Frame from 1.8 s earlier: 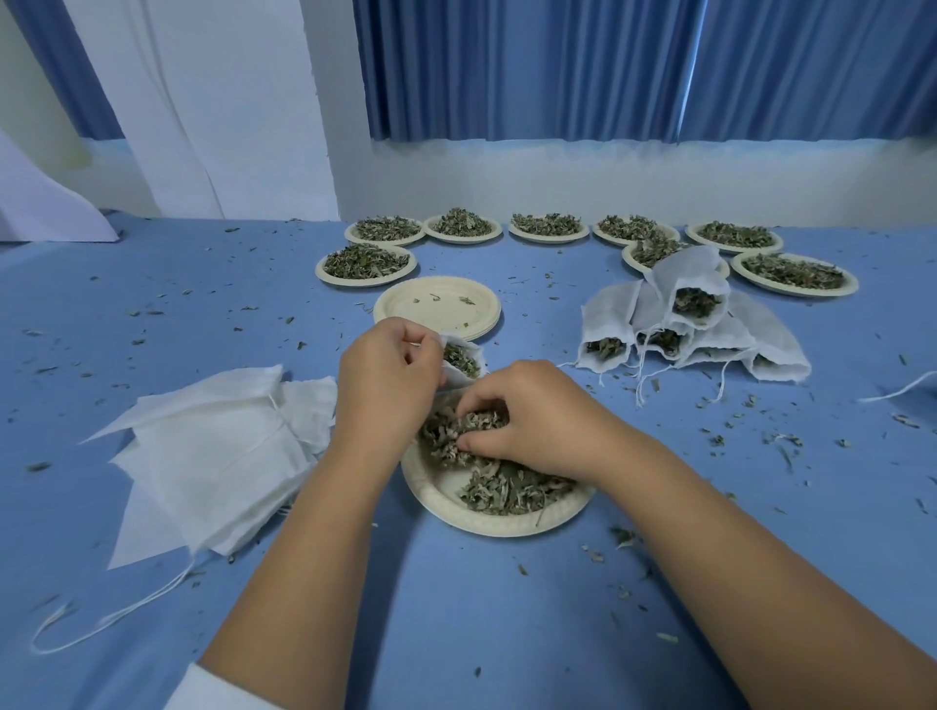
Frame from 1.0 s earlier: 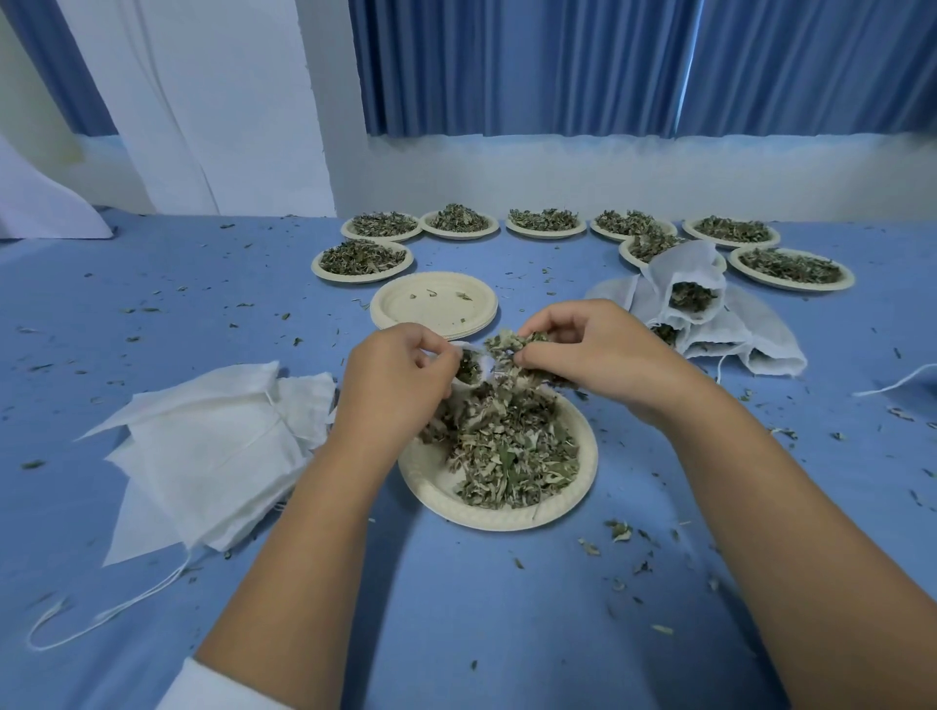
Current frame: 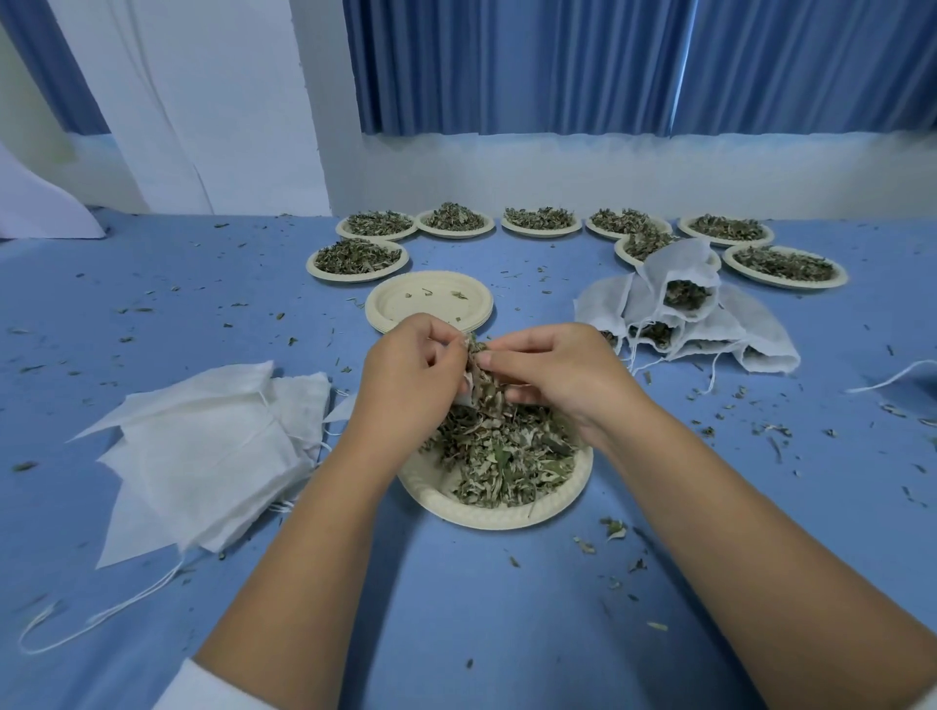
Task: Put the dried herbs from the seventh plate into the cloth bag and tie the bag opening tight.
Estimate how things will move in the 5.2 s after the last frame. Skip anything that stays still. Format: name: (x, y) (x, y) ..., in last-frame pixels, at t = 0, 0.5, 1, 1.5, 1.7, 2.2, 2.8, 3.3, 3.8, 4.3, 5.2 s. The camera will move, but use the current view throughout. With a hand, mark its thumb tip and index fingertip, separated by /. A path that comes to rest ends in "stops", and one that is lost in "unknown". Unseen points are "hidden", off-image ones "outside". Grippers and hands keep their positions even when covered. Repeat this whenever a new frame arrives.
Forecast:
white cloth drawstring bag: (464, 384) (462, 380) (485, 361) (469, 362) (471, 359) (486, 382) (481, 386) (462, 365) (464, 361) (456, 352) (455, 372)
dried herbs: (482, 369) (479, 371) (492, 381) (474, 362) (473, 354) (496, 456) (496, 456) (496, 456) (485, 436) (491, 382) (480, 375)
left hand: (458, 335)/(467, 343) (459, 329)/(468, 337) (483, 338)/(488, 348) (450, 323)/(453, 336) (456, 328)/(458, 341) (484, 342)/(490, 354) (477, 342)/(483, 353) (451, 329)/(456, 345) (437, 329)/(441, 341) (432, 327)/(436, 337) (446, 332)/(454, 339)
right hand: (471, 357)/(479, 351) (472, 355)/(467, 355) (473, 356)/(471, 365) (473, 337)/(488, 364) (480, 347)/(484, 346) (478, 380)/(474, 385) (473, 381)/(460, 385) (461, 372)/(461, 368) (462, 465)/(450, 430) (474, 377)/(475, 359) (474, 375)/(465, 359)

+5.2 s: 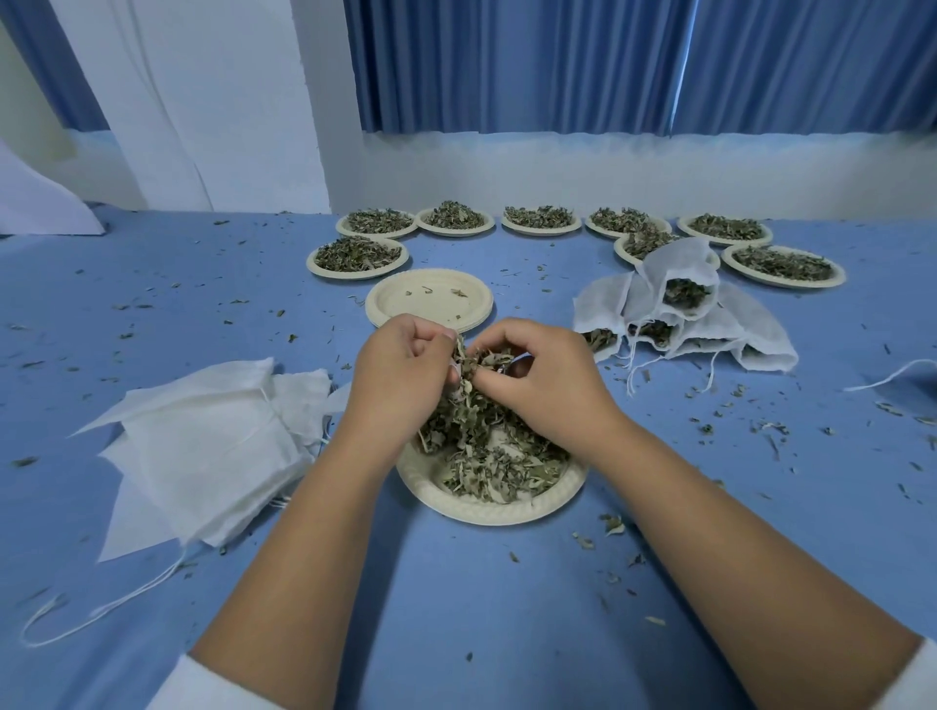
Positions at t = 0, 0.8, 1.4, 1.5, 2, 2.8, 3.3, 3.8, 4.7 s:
white cloth drawstring bag: (455, 369) (468, 383) (460, 360) (466, 363) (471, 378) (455, 367) (461, 364) (460, 361) (477, 365)
dried herbs: (480, 372) (485, 379) (470, 365) (474, 363) (481, 363) (463, 349) (463, 352) (463, 349) (492, 446)
left hand: (446, 329)/(454, 336) (472, 337)/(478, 345) (450, 322)/(454, 333) (459, 332)/(463, 343) (467, 339)/(473, 350) (445, 326)/(450, 339) (451, 325)/(457, 338) (445, 325)/(448, 339) (469, 326)/(477, 337)
right hand: (474, 372)/(465, 356) (473, 366)/(471, 361) (468, 369)/(485, 364) (474, 357)/(485, 357) (469, 377)/(457, 379) (468, 353)/(472, 334) (467, 348)/(491, 349) (470, 368)/(476, 361) (467, 363)/(461, 362)

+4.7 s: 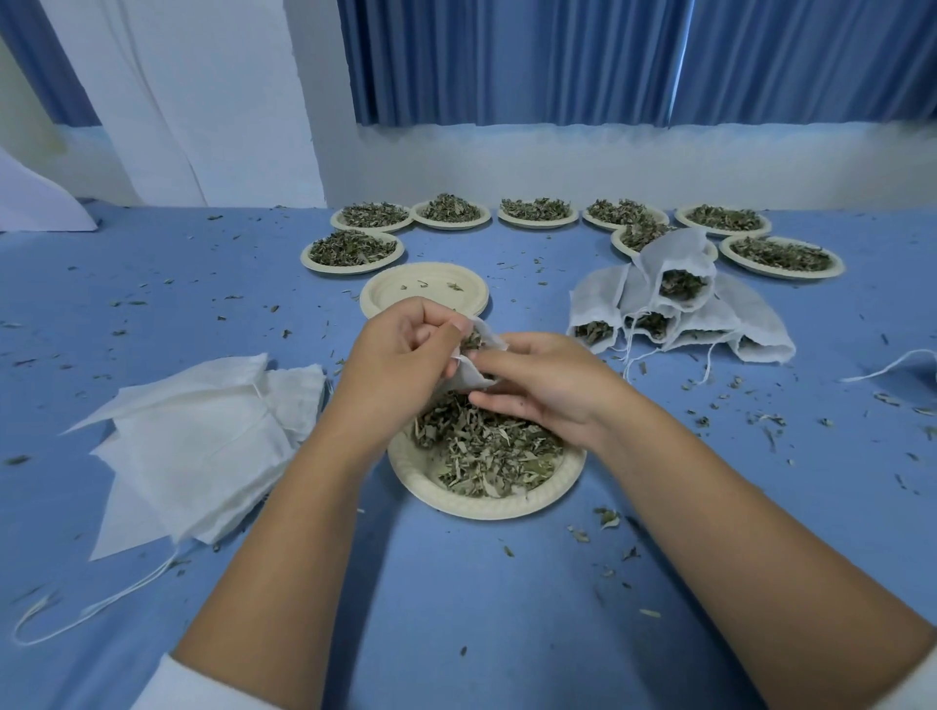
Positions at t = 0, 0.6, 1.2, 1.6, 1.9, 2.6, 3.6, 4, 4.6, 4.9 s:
white cloth drawstring bag: (471, 359) (453, 353) (449, 346) (440, 343) (440, 351) (460, 377) (465, 365) (464, 372) (482, 362) (483, 358)
dried herbs: (488, 444) (488, 444) (470, 409) (465, 393) (475, 343) (476, 359) (470, 352) (487, 448) stops
left hand: (463, 320)/(471, 330) (415, 309)/(425, 319) (415, 311)/(424, 323) (405, 308)/(414, 320) (423, 313)/(429, 326) (451, 330)/(461, 337) (453, 325)/(458, 335) (455, 325)/(462, 335) (472, 326)/(481, 339) (465, 326)/(472, 337)
right hand: (461, 357)/(455, 356) (492, 348)/(474, 355) (456, 428)/(447, 376) (460, 399)/(456, 384) (467, 348)/(467, 328) (470, 377)/(464, 363) (473, 349)/(487, 328) (473, 355)/(461, 346) (469, 358)/(466, 352) (469, 358)/(461, 355)

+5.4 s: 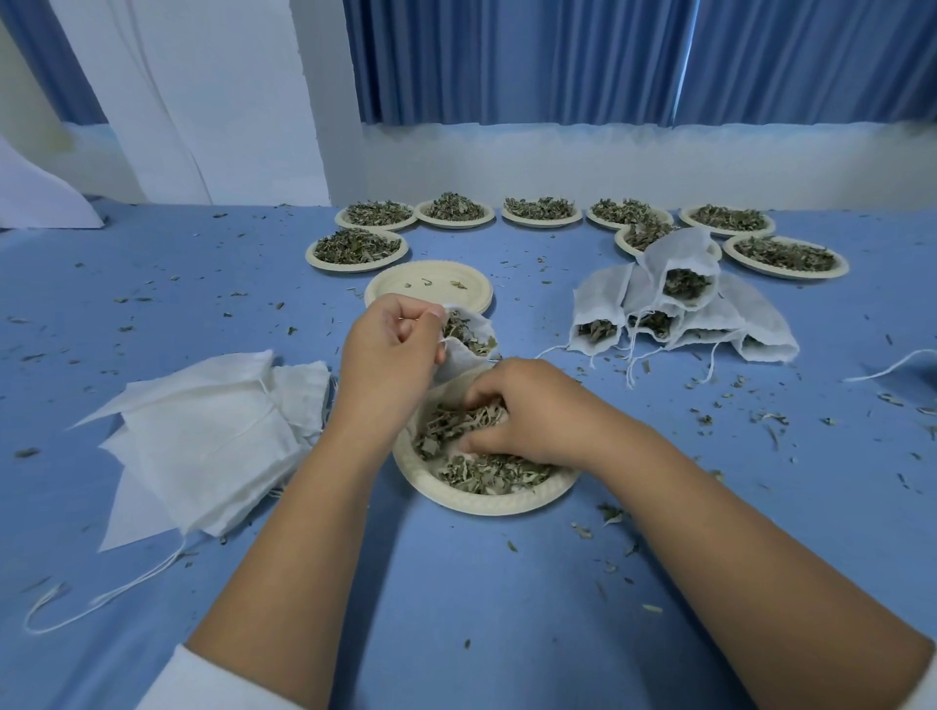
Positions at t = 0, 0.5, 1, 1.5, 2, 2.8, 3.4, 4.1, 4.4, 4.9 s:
white cloth drawstring bag: (464, 341) (446, 329) (456, 345) (453, 355) (468, 376) (468, 346) (484, 370) (445, 370) (450, 356) (447, 354)
dried herbs: (476, 426) (468, 388) (491, 323) (470, 336) (479, 367) (474, 331) (488, 452) (488, 452) (467, 440) (477, 440)
left hand: (432, 304)/(438, 317) (407, 289)/(418, 302) (436, 307)/(442, 318) (428, 324)/(446, 321) (463, 327)/(469, 337) (455, 309)/(464, 321) (481, 333)/(489, 345) (421, 313)/(432, 320) (421, 310)/(434, 320) (417, 307)/(430, 317)
right hand: (450, 443)/(456, 407) (468, 391)/(458, 374) (486, 310)/(494, 282) (471, 345)/(473, 324) (476, 360)/(457, 366) (472, 338)/(496, 326) (473, 359)/(477, 368) (460, 430)/(444, 382) (430, 470)/(414, 430) (452, 471)/(429, 438)

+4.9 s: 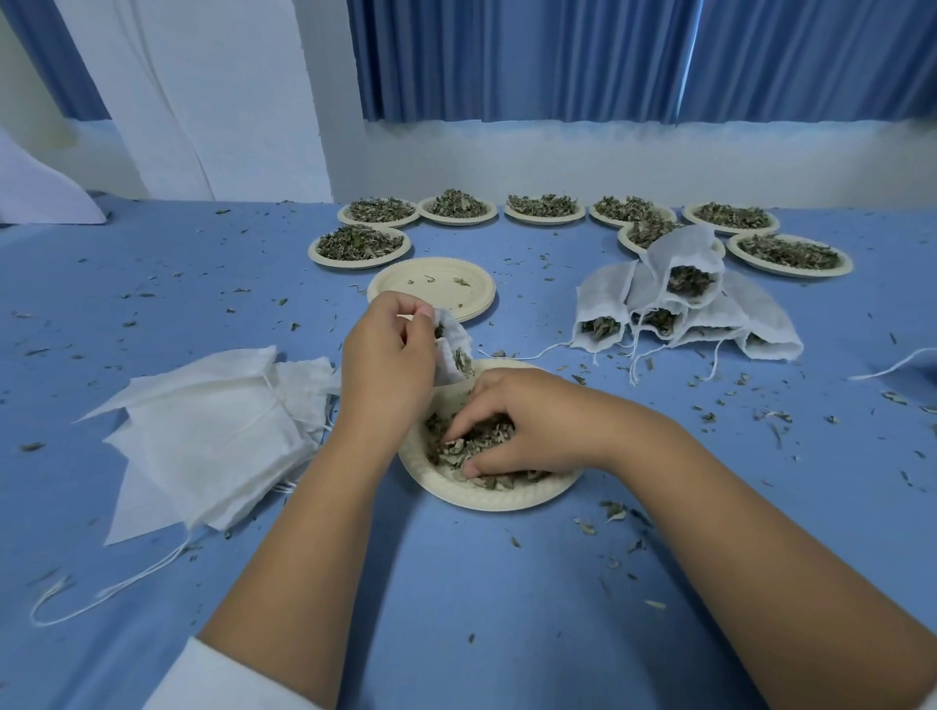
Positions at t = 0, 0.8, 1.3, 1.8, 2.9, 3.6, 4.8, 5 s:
white cloth drawstring bag: (451, 350) (453, 353) (481, 367) (481, 362) (473, 351) (475, 367) (464, 353) (464, 352)
dried herbs: (480, 436) (476, 350) (488, 353) (482, 358) (496, 441) (496, 441) (485, 439) (496, 422)
left hand: (421, 302)/(434, 313) (437, 311)/(449, 319) (475, 330)/(485, 339) (473, 324)/(481, 336) (449, 311)/(457, 326) (470, 328)/(478, 340) (436, 311)/(445, 327) (437, 313)/(447, 327)
right hand: (456, 466)/(432, 434) (475, 351)/(467, 329) (482, 362)/(489, 348) (478, 362)/(491, 346) (481, 336)/(482, 354) (480, 370)/(475, 388) (454, 455)/(466, 417) (471, 441)/(466, 417)

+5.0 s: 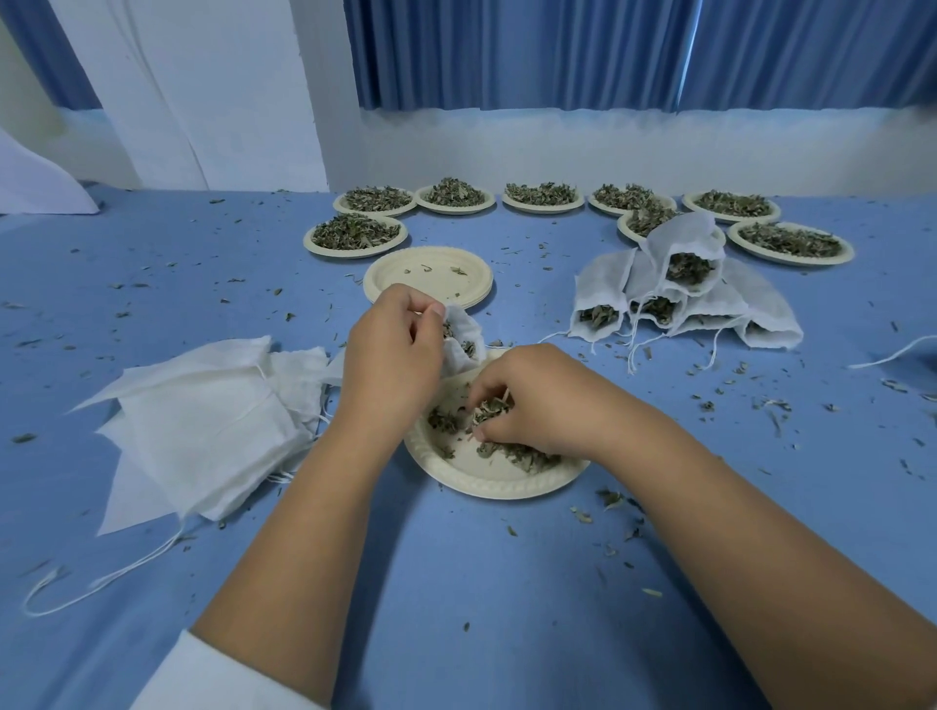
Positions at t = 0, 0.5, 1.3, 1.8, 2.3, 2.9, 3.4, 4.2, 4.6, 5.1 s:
white cloth drawstring bag: (460, 341) (461, 341) (462, 337) (469, 363) (472, 366) (461, 342) (482, 343) (473, 335) (495, 357) (465, 329)
dried herbs: (492, 411) (494, 419) (488, 320) (475, 345) (481, 344) (465, 334) (477, 332) (476, 335) (471, 332) (464, 329)
left hand: (432, 301)/(442, 315) (432, 301)/(441, 316) (446, 300)/(457, 314) (458, 314)/(471, 321) (460, 310)/(470, 321) (447, 305)/(461, 313) (467, 303)/(481, 315) (449, 294)/(461, 305) (496, 319)/(503, 330) (431, 292)/(444, 302)
right hand: (467, 430)/(462, 407) (477, 436)/(460, 415) (473, 316)/(471, 291) (474, 358)/(468, 351) (485, 351)/(473, 325) (469, 329)/(458, 326) (467, 340)/(462, 333) (487, 343)/(462, 344) (476, 353)/(478, 350) (509, 374)/(512, 392)

